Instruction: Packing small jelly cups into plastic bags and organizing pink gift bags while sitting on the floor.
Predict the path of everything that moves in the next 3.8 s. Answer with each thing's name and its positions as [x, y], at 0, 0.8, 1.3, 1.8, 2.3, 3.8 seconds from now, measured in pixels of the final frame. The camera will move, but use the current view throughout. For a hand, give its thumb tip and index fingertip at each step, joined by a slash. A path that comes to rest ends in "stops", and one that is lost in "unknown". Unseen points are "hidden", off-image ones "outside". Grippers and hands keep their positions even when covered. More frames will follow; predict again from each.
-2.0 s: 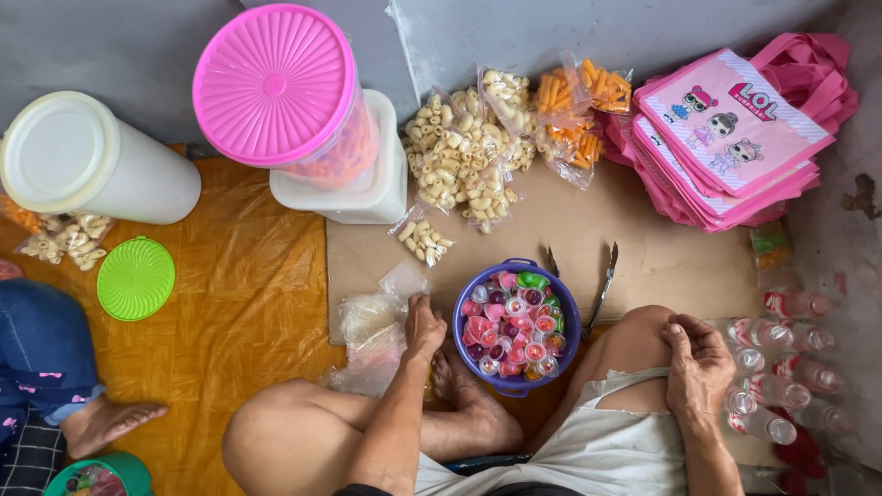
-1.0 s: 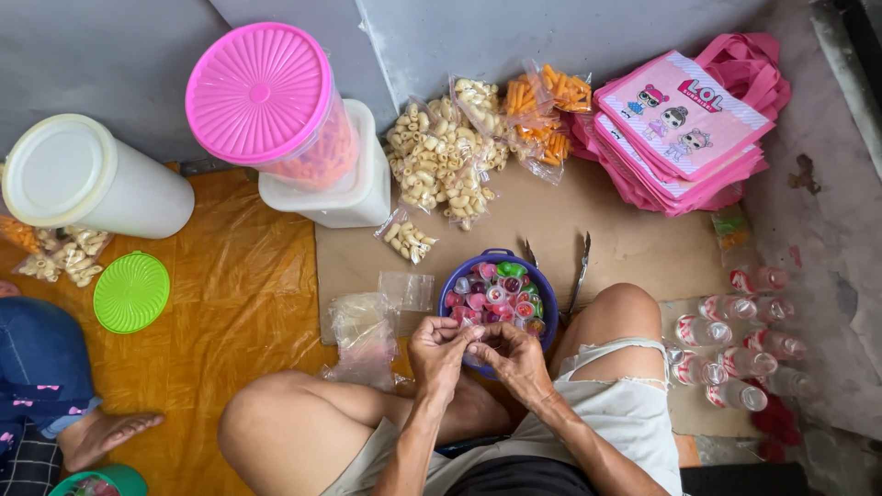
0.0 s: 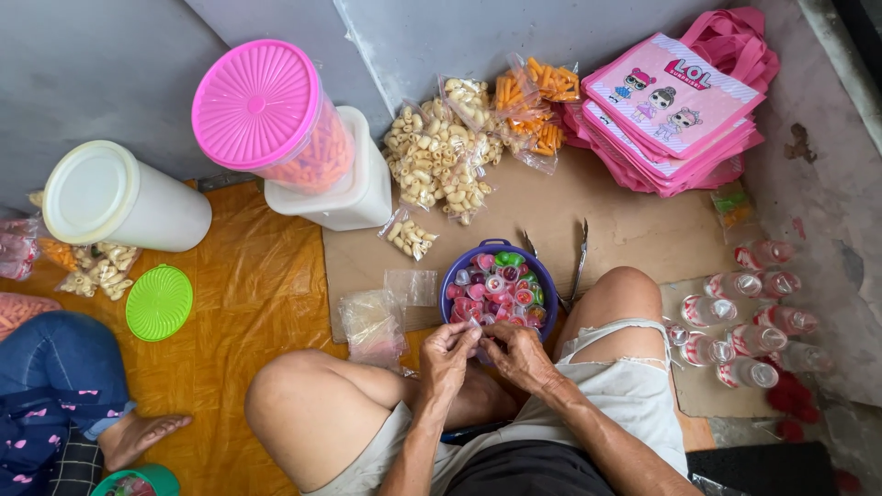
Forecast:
small clear plastic bag: [478, 340] [478, 338] [480, 340] [472, 313] [431, 327] [438, 319]
left hand: [480, 331]/[474, 325] [478, 332]/[484, 328] [469, 339]/[475, 333] [479, 323]/[488, 330] [438, 310]/[449, 316] [449, 306]/[452, 309]
right hand: [480, 343]/[477, 334] [480, 344]/[481, 338] [488, 334]/[485, 336] [501, 317]/[493, 317] [534, 297]/[532, 290] [468, 320]/[466, 316]

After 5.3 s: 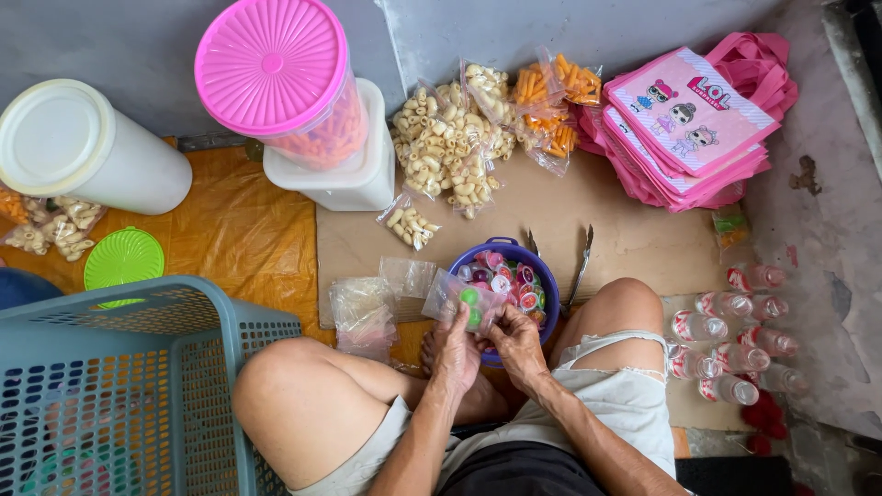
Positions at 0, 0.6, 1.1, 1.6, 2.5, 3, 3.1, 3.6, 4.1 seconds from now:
small clear plastic bag: [462, 302] [468, 306] [462, 313] [460, 315] [461, 316] [440, 314] [442, 314] [441, 313] [451, 313]
pair of green jelly cups: [471, 307] [461, 298] [444, 301] [445, 310] [451, 308] [425, 313] [427, 313] [429, 312] [436, 312]
purple jelly cup: hidden hidden hidden hidden [484, 317] [453, 315] stops
pair of purple jelly cups: hidden hidden hidden hidden hidden hidden hidden [503, 287] [477, 321]
left hand: [468, 304]/[468, 295] [465, 300]/[465, 293] [457, 302]/[456, 298] [479, 316]/[457, 304] [478, 308]/[461, 303] [455, 301]/[438, 301] [455, 301]/[439, 302] [457, 300]/[442, 301] [468, 305]/[451, 301]
right hand: [480, 325]/[481, 324] [487, 331]/[473, 327] [494, 322]/[486, 323] [523, 282]/[524, 270] [492, 321]/[490, 309] [480, 282]/[476, 274] [480, 281]/[472, 273] [493, 298]/[495, 280] [479, 318]/[474, 317]

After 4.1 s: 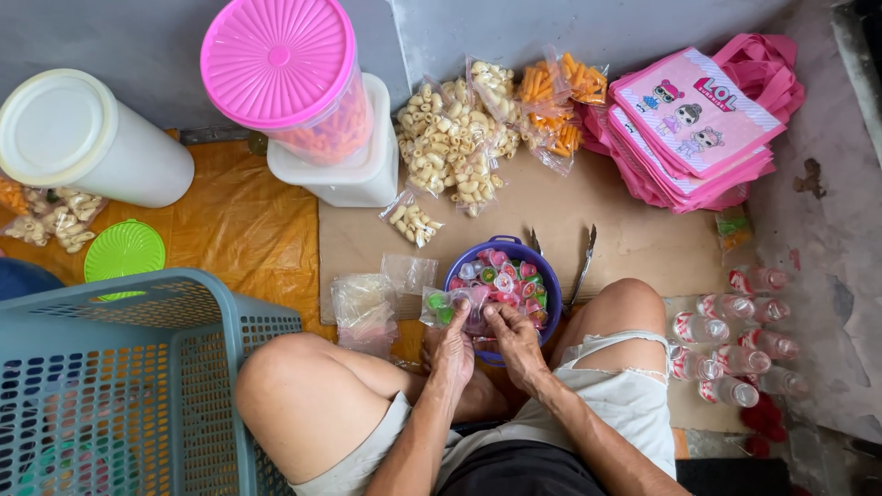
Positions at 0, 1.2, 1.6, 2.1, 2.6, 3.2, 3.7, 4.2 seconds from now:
small clear plastic bag: [455, 309] [495, 327] [493, 323] [495, 322] [500, 328] [499, 331] [499, 331] [499, 322]
pair of green jelly cups: [440, 307] [489, 342] [490, 341] [490, 340] [496, 344] [496, 348] [497, 349] hidden
pair of purple jelly cups: [481, 317] [496, 322] [493, 324] [493, 324] [498, 329] stops
left hand: [472, 301]/[454, 297] [492, 309]/[485, 308] [484, 304]/[488, 307] [482, 305]/[486, 306] [489, 307]/[493, 307] [493, 311]/[497, 313] [501, 317]/[499, 314] [481, 314]/[484, 311]
right hand: [483, 314]/[478, 313] [514, 302]/[521, 287] [513, 303]/[521, 288] [513, 306]/[524, 290] [507, 307]/[520, 289] [503, 313]/[515, 295] [506, 316]/[517, 300] [518, 305]/[524, 296]

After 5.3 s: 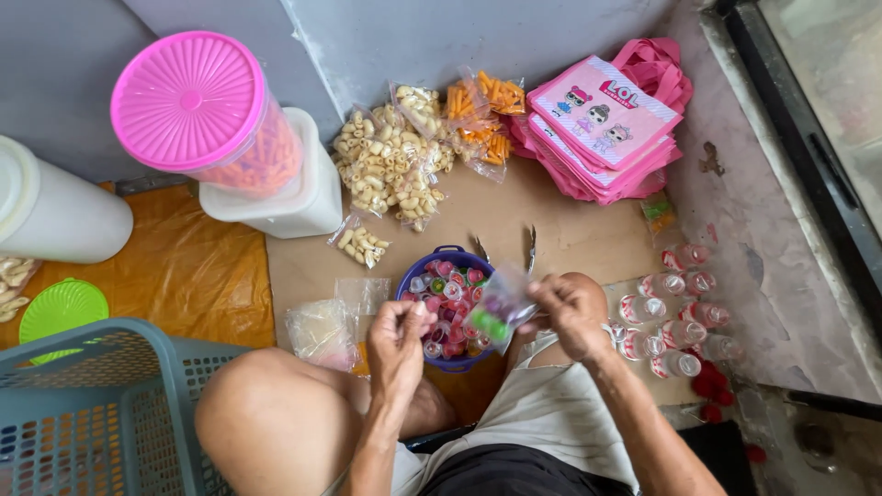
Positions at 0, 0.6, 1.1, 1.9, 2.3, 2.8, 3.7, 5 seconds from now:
small clear plastic bag: [499, 309] [638, 223] stops
small clear plastic bag: [362, 296] [362, 296] [370, 283] [376, 299] [413, 310] [424, 328] [400, 329] [407, 328]
small clear plastic bag: hidden hidden hidden [374, 288] [350, 292] [353, 279] stops
pair of green jelly cups: [487, 324] [622, 222] stops
pair of purple jelly cups: [500, 304] [639, 225] stops
left hand: [420, 307]/[424, 310] [223, 275]/[224, 274] [367, 290]/[372, 273] [375, 281]/[376, 261] [347, 288]/[317, 249] [339, 279]/[328, 280] [412, 318]/[403, 328] [428, 318]/[415, 323]
right hand: [529, 287]/[530, 301] [590, 248]/[598, 236] [505, 373]/[501, 365] [396, 293]/[395, 276] [433, 312]/[433, 313] [440, 310]/[444, 321] [477, 301]/[484, 296] [453, 323]/[457, 304]

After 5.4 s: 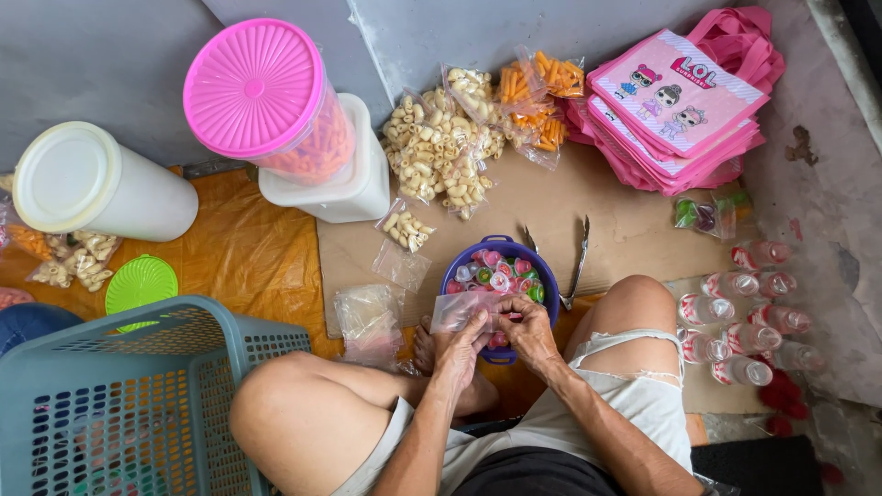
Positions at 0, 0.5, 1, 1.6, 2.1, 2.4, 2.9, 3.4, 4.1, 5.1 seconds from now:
small clear plastic bag: [464, 313] [437, 306] [433, 309] [443, 313] [450, 313] [452, 312] [456, 316] [453, 312] [446, 313] [454, 315]
red jelly cup: [493, 314] [441, 301] [436, 302] [447, 307] [451, 306] [453, 306] [460, 307] [455, 307] [436, 308] [443, 308]
left hand: [490, 308]/[469, 300] [460, 304]/[448, 297] [444, 300]/[442, 301] [448, 301]/[451, 302] [461, 303]/[462, 303] [462, 302]/[462, 300] [464, 302]/[463, 301] [462, 302]/[459, 297] [453, 302]/[457, 302] [460, 307]/[461, 307]
right hand: [492, 317]/[493, 312] [499, 316]/[496, 308] [484, 316]/[488, 311] [497, 336]/[492, 328] [488, 319]/[499, 302] [475, 319]/[487, 314] [471, 327]/[478, 313] [479, 320]/[474, 322] [511, 294]/[510, 290] [526, 306]/[527, 285]

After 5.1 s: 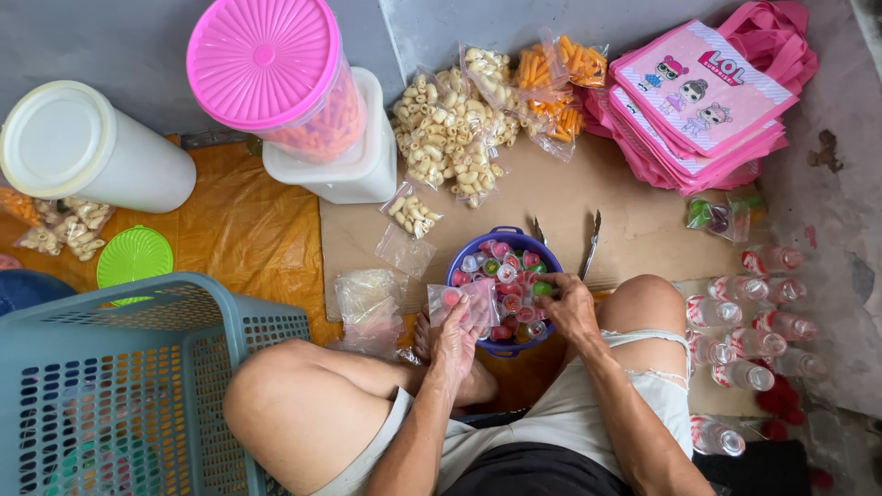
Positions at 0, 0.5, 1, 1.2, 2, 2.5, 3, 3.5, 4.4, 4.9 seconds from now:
small clear plastic bag: [462, 304] [462, 306] [459, 305] [453, 306] [452, 307] [467, 308] [465, 304] [465, 303] [481, 302] [498, 322]
red jelly cup: [451, 298] [451, 300] [448, 300] [446, 301] [444, 301] [457, 302] [454, 297] [455, 300] [463, 295] [487, 337]
green jelly cup: [542, 288] [504, 298] [475, 310] [471, 312] [469, 311] [481, 318] [478, 315] [477, 314] [487, 313] [495, 326]
green jelly cup: hidden hidden hidden hidden [495, 275] [496, 303] [493, 296] [481, 295] [482, 297] [506, 322]
left hand: [469, 297]/[468, 297] [467, 295]/[465, 295] [475, 295]/[465, 293] [469, 294]/[463, 292] [464, 293]/[462, 292] [484, 297]/[476, 293] [486, 301]/[474, 291] [493, 303]/[475, 292] [472, 295]/[474, 296] [505, 305]/[503, 312]
right hand: [535, 299]/[536, 278] [501, 310]/[509, 291] [492, 299]/[488, 293] [495, 271]/[493, 264] [495, 288]/[492, 268] [496, 315]/[502, 299] [498, 307]/[499, 295] [497, 299]/[490, 293] [495, 305]/[497, 305] [511, 303]/[511, 283]

